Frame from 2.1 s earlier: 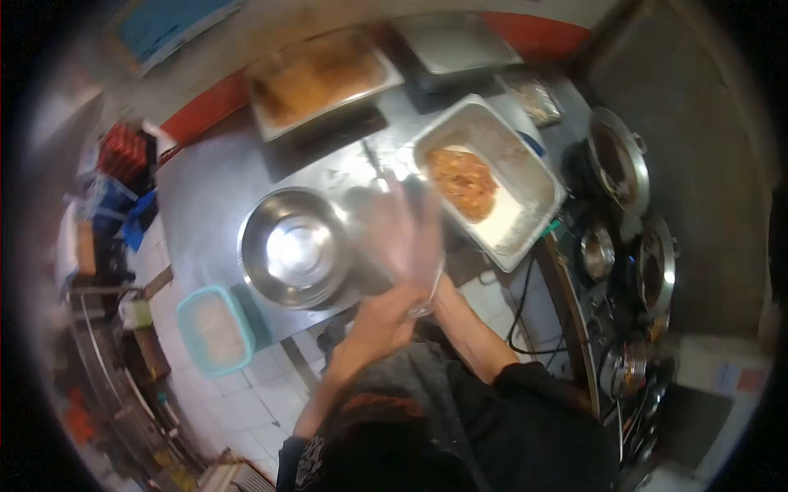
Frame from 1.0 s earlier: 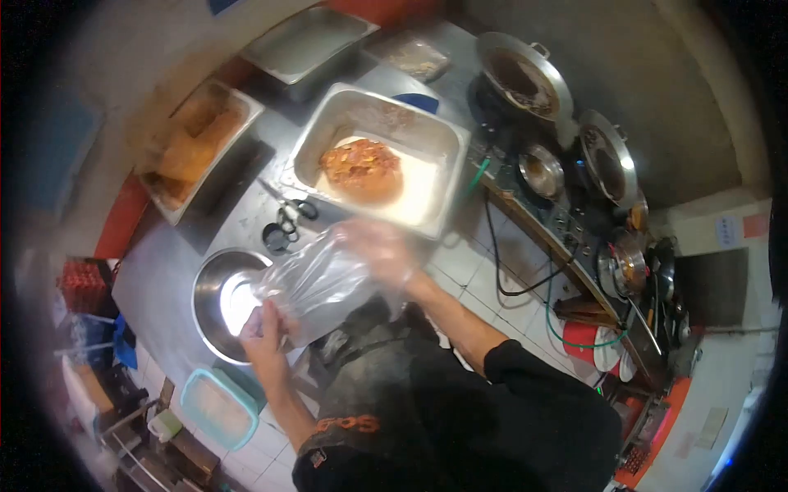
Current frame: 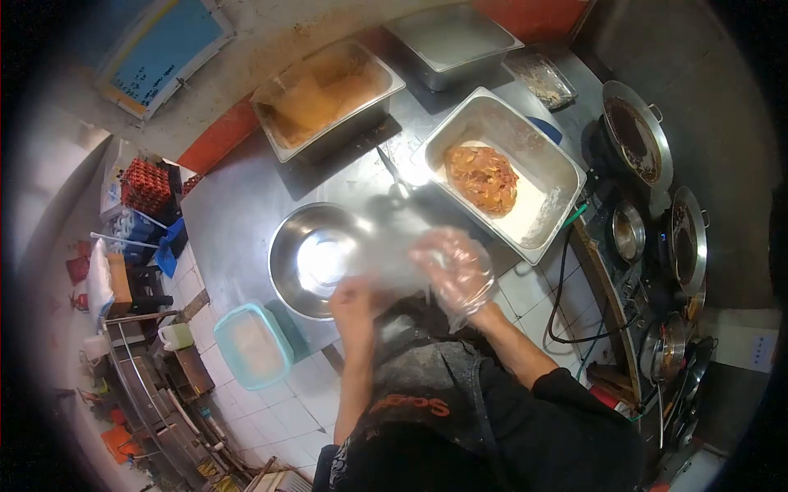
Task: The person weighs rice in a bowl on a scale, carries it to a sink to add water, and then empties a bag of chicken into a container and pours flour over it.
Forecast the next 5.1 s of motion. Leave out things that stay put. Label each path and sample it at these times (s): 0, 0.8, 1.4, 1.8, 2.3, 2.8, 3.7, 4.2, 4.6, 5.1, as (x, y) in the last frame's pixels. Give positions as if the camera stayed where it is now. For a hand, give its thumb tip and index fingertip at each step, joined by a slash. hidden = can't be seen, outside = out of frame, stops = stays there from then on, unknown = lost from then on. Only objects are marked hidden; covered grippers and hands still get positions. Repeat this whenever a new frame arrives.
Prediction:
left hand: (374, 275)/(366, 271) (346, 278)/(333, 286) (300, 273)/(313, 261) (307, 275)/(320, 251) (293, 283)/(305, 251) (290, 272)/(315, 241) (408, 224)/(388, 212) (435, 172)/(426, 169) (439, 228)/(436, 234) (415, 329)/(415, 325)
right hand: (414, 259)/(417, 249) (392, 256)/(395, 245) (352, 291)/(347, 279) (345, 297)/(329, 285) (346, 294)/(344, 282) (338, 303)/(330, 292) (482, 184)/(490, 164) (484, 189)/(472, 187) (461, 160)/(446, 147) (375, 362)/(358, 355)

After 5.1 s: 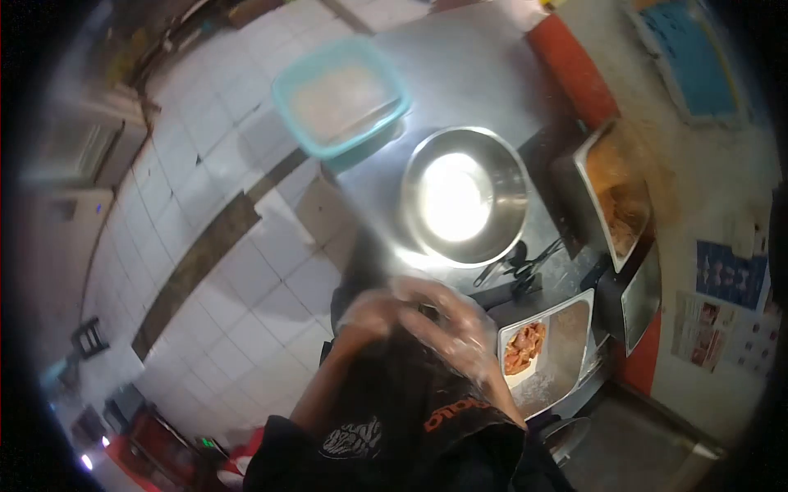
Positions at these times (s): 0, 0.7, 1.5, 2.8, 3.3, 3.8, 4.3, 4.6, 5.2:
clear plastic bag of flour: hidden (474, 258) (543, 260) (490, 290) (314, 331) (324, 319) (502, 64) (528, 36) (499, 77)
black measuring scoop: (511, 256) (511, 256) (511, 256) (511, 256) (511, 256) (511, 256) (528, 252) (591, 269) (582, 303)
left hand: (397, 308)/(398, 305) (320, 321)/(325, 327) (339, 326)/(343, 331) (335, 324)/(340, 328) (284, 290)/(302, 287) (257, 304)/(229, 220) outside outside (517, 24)/(504, 19)
right hand: (412, 318)/(409, 288) (439, 277)/(448, 273) (546, 244)/(553, 247) (486, 298)/(488, 303) (340, 344)/(341, 333) (488, 325)/(512, 293) (532, 242)/(531, 240) (603, 272)/(602, 268) (595, 315)/(595, 316)

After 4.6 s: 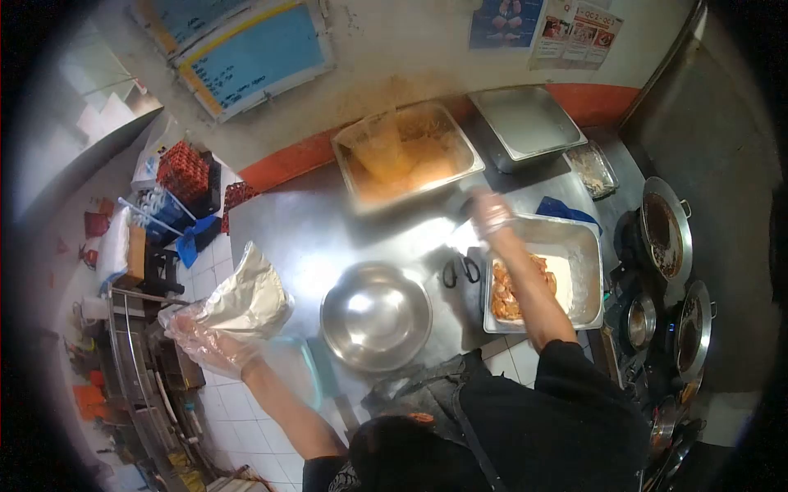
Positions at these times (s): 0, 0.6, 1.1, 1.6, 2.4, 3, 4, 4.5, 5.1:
clear plastic bag of flour: (246, 301) (286, 269) (286, 300) (286, 300) (282, 287) (285, 285) (271, 295) (264, 292) (275, 290)
black-handled scissors: (459, 262) (459, 262) (453, 260) (463, 257) (454, 257) (443, 271) (272, 243) (277, 243) (293, 243)
black measuring scoop: (469, 212) (516, 196) (503, 201) stops
left hand: (185, 316)/(170, 311) (240, 261)/(237, 261) (233, 280)/(236, 278) (263, 323)/(256, 318) (252, 307)/(251, 298) (248, 283)/(248, 279) (252, 278)/(253, 275) (243, 279)/(244, 275) (262, 281)/(255, 278)
right hand: (472, 203)/(469, 200) (530, 186)/(533, 184) (445, 269)/(446, 261) (464, 263)/(467, 254) (451, 268)/(458, 257) (434, 278)/(434, 270) (287, 243)/(269, 228) (288, 252)/(271, 236) (309, 257)/(284, 234)

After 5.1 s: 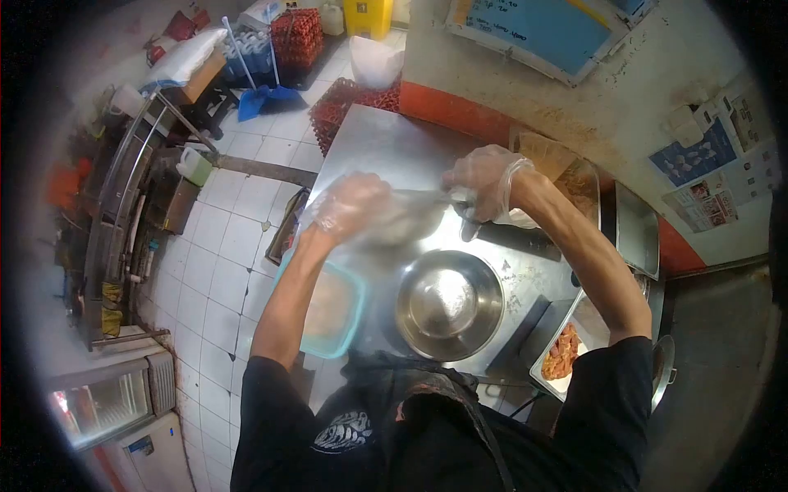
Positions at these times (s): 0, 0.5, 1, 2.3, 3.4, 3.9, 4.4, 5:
clear plastic bag of flour: (396, 224) (397, 224) (380, 221) (417, 217) (501, 252) (588, 409) (582, 418) (596, 420)
black-handled scissors: (446, 194) (439, 197) (418, 194) (476, 174) (454, 204) stops
left hand: (390, 206)/(384, 197) (384, 193)/(384, 189) (390, 180)/(386, 176) (400, 232)/(394, 181) (458, 286)/(463, 221) (581, 401)/(580, 398) (595, 394)/(588, 404) (610, 396)/(599, 408)
right hand: (472, 225)/(452, 183) (457, 207)/(436, 186) (427, 204)/(417, 194) (444, 177)/(457, 169) (565, 293)/(579, 276) (632, 351)/(632, 349) (599, 362)/(596, 363) (621, 362)/(618, 365)

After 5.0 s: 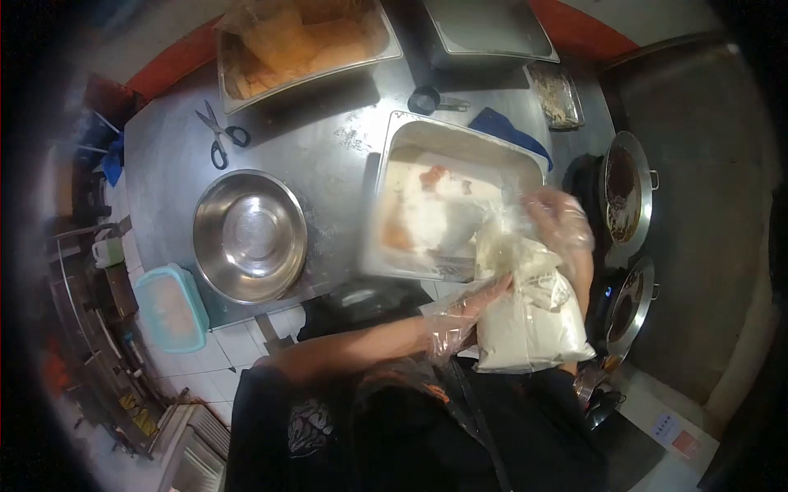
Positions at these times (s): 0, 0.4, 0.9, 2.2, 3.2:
clear plastic bag of flour: (526, 301) (494, 302) (508, 306) (473, 284) (464, 236)
left hand: (511, 271)/(521, 282) (463, 277)/(483, 291) (485, 281)/(504, 298) (444, 246)/(476, 268) (409, 225)/(418, 199)
right hand: (525, 198)/(530, 201) (481, 203)/(485, 205) (544, 223)/(547, 228) (488, 201)/(492, 209) (581, 246)/(586, 230)

